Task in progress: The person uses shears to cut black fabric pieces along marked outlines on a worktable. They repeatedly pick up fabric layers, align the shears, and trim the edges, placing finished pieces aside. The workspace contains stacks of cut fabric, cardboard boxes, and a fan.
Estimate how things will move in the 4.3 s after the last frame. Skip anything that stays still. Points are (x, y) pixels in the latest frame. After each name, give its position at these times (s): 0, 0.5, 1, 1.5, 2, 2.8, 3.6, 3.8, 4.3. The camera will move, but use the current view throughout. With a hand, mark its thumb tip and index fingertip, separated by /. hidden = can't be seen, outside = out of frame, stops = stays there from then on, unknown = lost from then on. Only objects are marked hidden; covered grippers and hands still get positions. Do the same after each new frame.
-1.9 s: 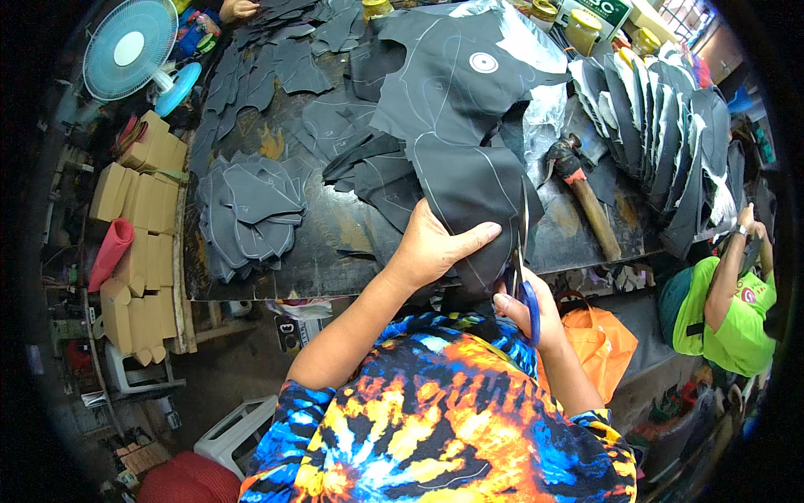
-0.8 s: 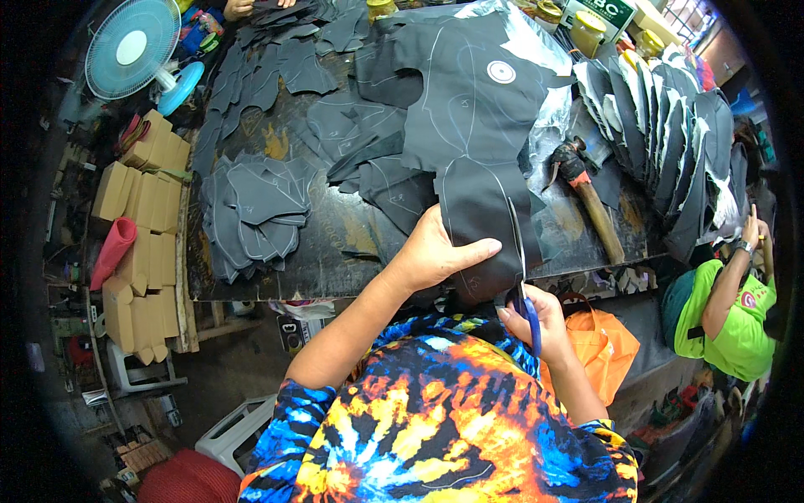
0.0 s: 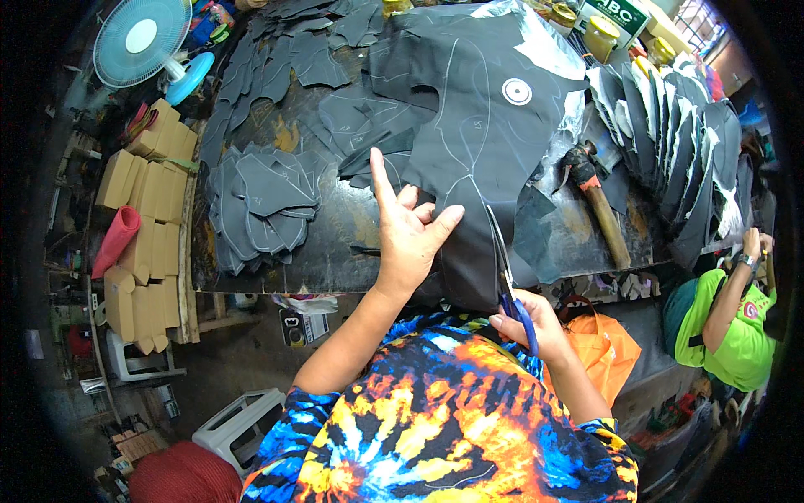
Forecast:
blue-handled shears: (506, 279) (496, 268) (483, 244) (464, 226) (442, 222) (459, 218) (539, 207) (489, 269) (472, 242)
black fabric sheet with round white logo: (487, 132) (482, 137) (472, 142) (455, 155) (441, 154) (426, 179) (461, 168) stops
leaf-shaped black fabric piece: hidden hidden hidden (405, 263) (377, 253) (386, 234) (415, 168) (398, 150) (411, 177)
left hand: (458, 211)/(400, 151) (461, 236)/(445, 178) (447, 244)/(440, 197) (409, 240)/(410, 207) (369, 246)/(370, 233) (351, 244)/(362, 232) (416, 187)/(380, 136) (412, 172)/(361, 119) (436, 193)/(389, 136)
right hand: (490, 320)/(506, 323) (478, 306)/(490, 310) (475, 284)/(485, 284) (455, 263)/(474, 267) (432, 253)/(445, 258) (473, 284)/(435, 265) (507, 254)/(503, 246) (487, 320)/(488, 304) (445, 285)/(460, 280)

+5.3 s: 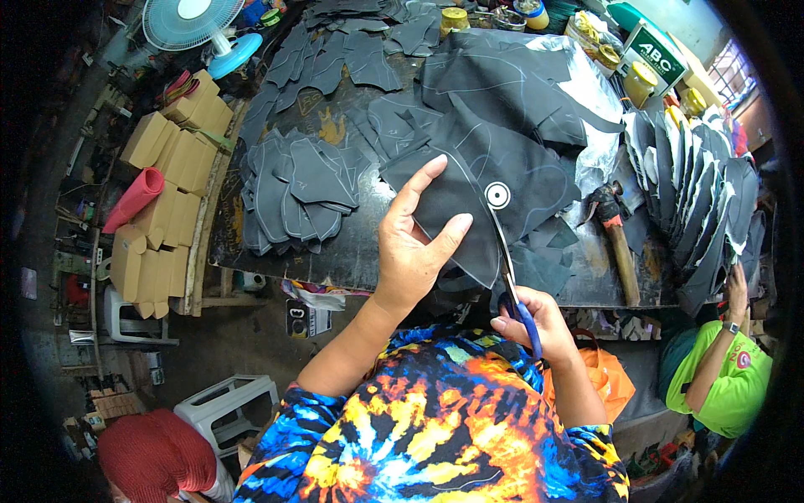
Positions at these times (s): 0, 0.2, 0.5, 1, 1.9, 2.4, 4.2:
blue-handled shears: (510, 282) (516, 279) (514, 284) (520, 285) (532, 267) (609, 262) (514, 282)
black fabric sheet with round white logo: (513, 189) (513, 189) (513, 189) (513, 189) (513, 189) (513, 189) (496, 207)
leaf-shaped black fabric piece: (452, 211) (462, 217) (463, 220) (475, 234) (502, 274) (316, 184) (310, 193)
left hand: (469, 223)/(444, 162) (480, 243)/(459, 167) (483, 250)/(459, 171) (479, 234)/(442, 158) (502, 279)/(513, 218) (307, 163)/(296, 122) (470, 217)/(422, 155)
right hand: (490, 322)/(507, 322) (489, 314)/(499, 304) (491, 320)/(493, 313) (499, 317)/(498, 311) (504, 303)/(499, 267) (582, 273)/(575, 280) (486, 322)/(491, 307)

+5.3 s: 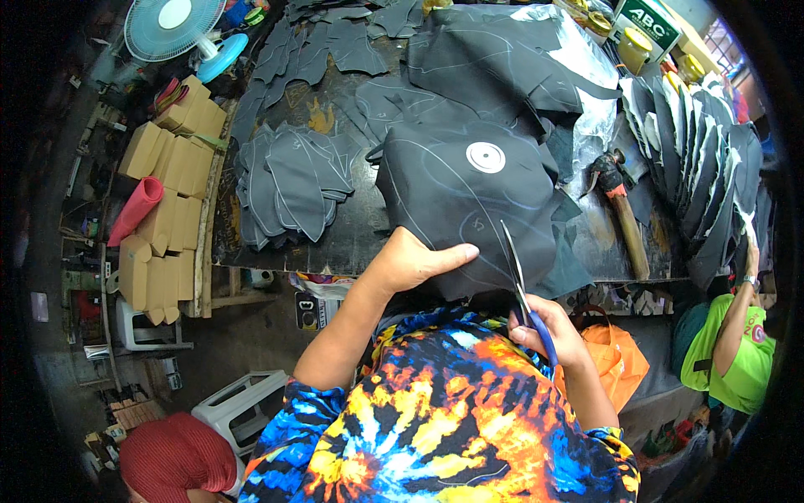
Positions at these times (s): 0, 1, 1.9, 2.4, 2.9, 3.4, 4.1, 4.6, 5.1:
blue-handled shears: (523, 296) (513, 286) (503, 266) (511, 257) (518, 261) (521, 252) (564, 213) (509, 269) (497, 257)
black fabric sheet with round white logo: (467, 201) (470, 217) (483, 226) (530, 217) (530, 234) stops
leaf-shaped black fabric piece: hidden hidden hidden (435, 233) (430, 233) (429, 229) (502, 199) (404, 147) (425, 174)
left hand: (471, 255)/(465, 206) (457, 245)/(460, 230) (454, 239)/(453, 220) (454, 255)/(457, 235) (442, 251)/(448, 231) (433, 249)/(431, 232) (488, 257)/(456, 176) (432, 176)/(411, 127) (459, 199)/(433, 138)
right hand: (506, 333)/(519, 328) (497, 325)/(510, 322) (481, 307)/(496, 310) (491, 295)/(503, 290) (501, 294)/(524, 297) (501, 292)/(524, 291) (523, 218)/(521, 197) (496, 315)/(492, 301) (476, 306)/(487, 289)

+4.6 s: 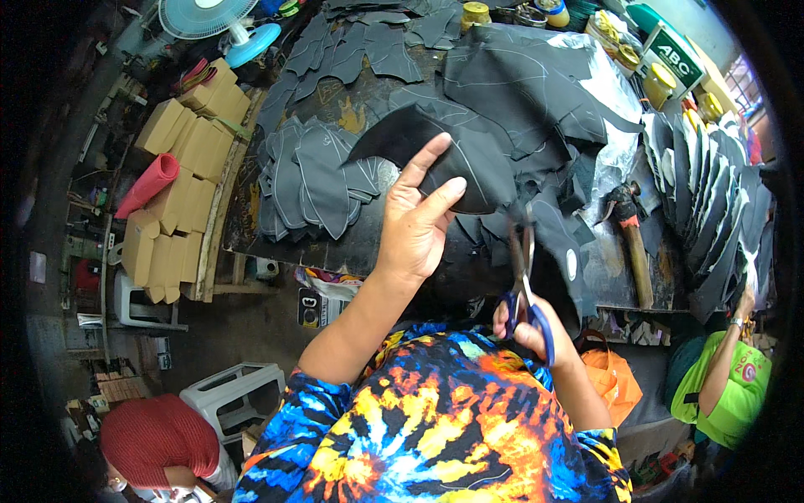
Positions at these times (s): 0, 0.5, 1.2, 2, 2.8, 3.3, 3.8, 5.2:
blue-handled shears: (524, 287) (514, 274) (512, 278) (525, 273) (523, 274) (525, 261) (522, 258) (627, 175)
leaf-shaped black fabric piece: (440, 157) (457, 186) (468, 202) (478, 214) (479, 223) (485, 225) (483, 233) (334, 173)
left hand: (464, 189)/(448, 139) (487, 214)/(469, 152) (491, 236)/(473, 163) (483, 233)/(471, 162) (482, 237)/(469, 170) (493, 252)/(482, 185) (487, 243)/(480, 183) (416, 195)/(373, 130)
right hand: (508, 330)/(504, 316) (489, 319)/(501, 303) (490, 314)/(507, 315) (499, 313)/(511, 307) (493, 309)/(493, 292) (492, 300)/(495, 289) (499, 309)/(505, 290) (621, 197)/(630, 194)

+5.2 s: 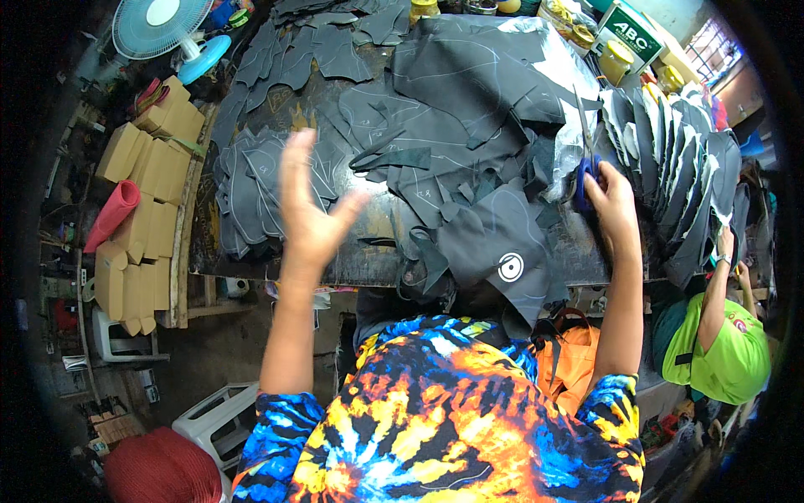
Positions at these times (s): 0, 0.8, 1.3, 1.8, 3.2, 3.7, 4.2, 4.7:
blue-handled shears: (587, 153) (512, 142) (492, 181) stops
black fabric sheet with round white logo: (500, 251) (524, 252) (490, 221) (553, 320) hidden hidden hidden hidden
bunch of black fabric scraps: (484, 186) (484, 186) (484, 186) (484, 186) (506, 271) (491, 279) (486, 276) (476, 285)
left hand: (364, 198)/(313, 136) (469, 250)/(483, 226) (441, 225)/(447, 217) (410, 290)/(422, 252) (509, 263)/(523, 217) (510, 261)/(524, 216) (515, 260)/(527, 219) (517, 261)/(532, 222)
right hand: (583, 176)/(592, 172) (533, 173)/(536, 151) (511, 236)/(504, 179) (572, 316)/(569, 308) (476, 318)/(471, 301) (483, 319)/(480, 303) (483, 318)/(480, 303) (480, 338)/(477, 324)

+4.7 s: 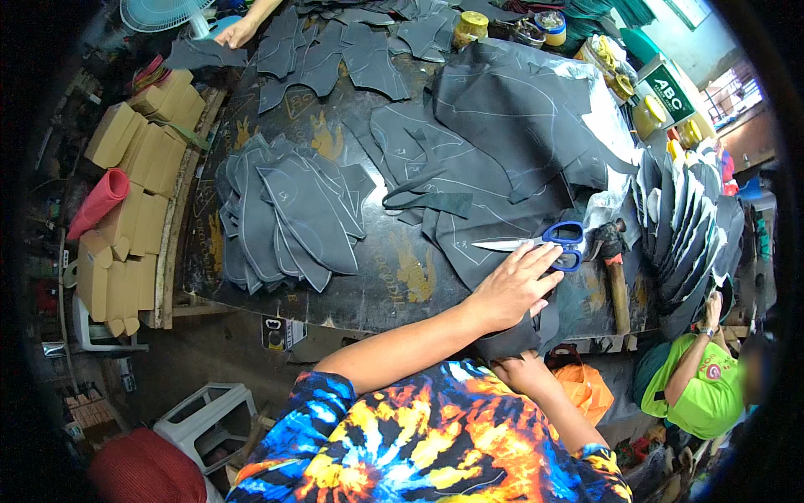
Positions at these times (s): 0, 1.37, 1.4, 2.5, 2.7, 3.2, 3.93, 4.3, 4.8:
blue-handled shears: (534, 245) (540, 266) (542, 269) (590, 295) (591, 282) (583, 282) (559, 265) (587, 245) (543, 291)
large black fabric sheet with outlines: (518, 123) (518, 123) (518, 123) (521, 130) (525, 136) (507, 138) (584, 135) stops
smaller black fabric sheet with outlines: (462, 195) (462, 195) (462, 195) (462, 195) (462, 195) (462, 195) (476, 198) (485, 202) (486, 195)
bunch of black fabric scraps: (518, 333) (500, 330) (508, 342) hidden hidden hidden hidden hidden hidden
left hand: (543, 304)/(562, 272) (488, 314)/(506, 302) (503, 323)/(522, 313) (468, 96)/(457, 72) (470, 100)/(462, 89) (440, 93)/(430, 85) (478, 258)/(447, 187) (512, 273)/(511, 217) (513, 231)/(488, 159)
right hand: (494, 363)/(490, 350) (552, 287)/(559, 254) (555, 289)/(562, 258) (559, 327)/(573, 319) (565, 312)/(570, 307) (548, 309)/(556, 302) (512, 304)/(517, 278) (533, 280)/(548, 273) (518, 328)/(518, 314)

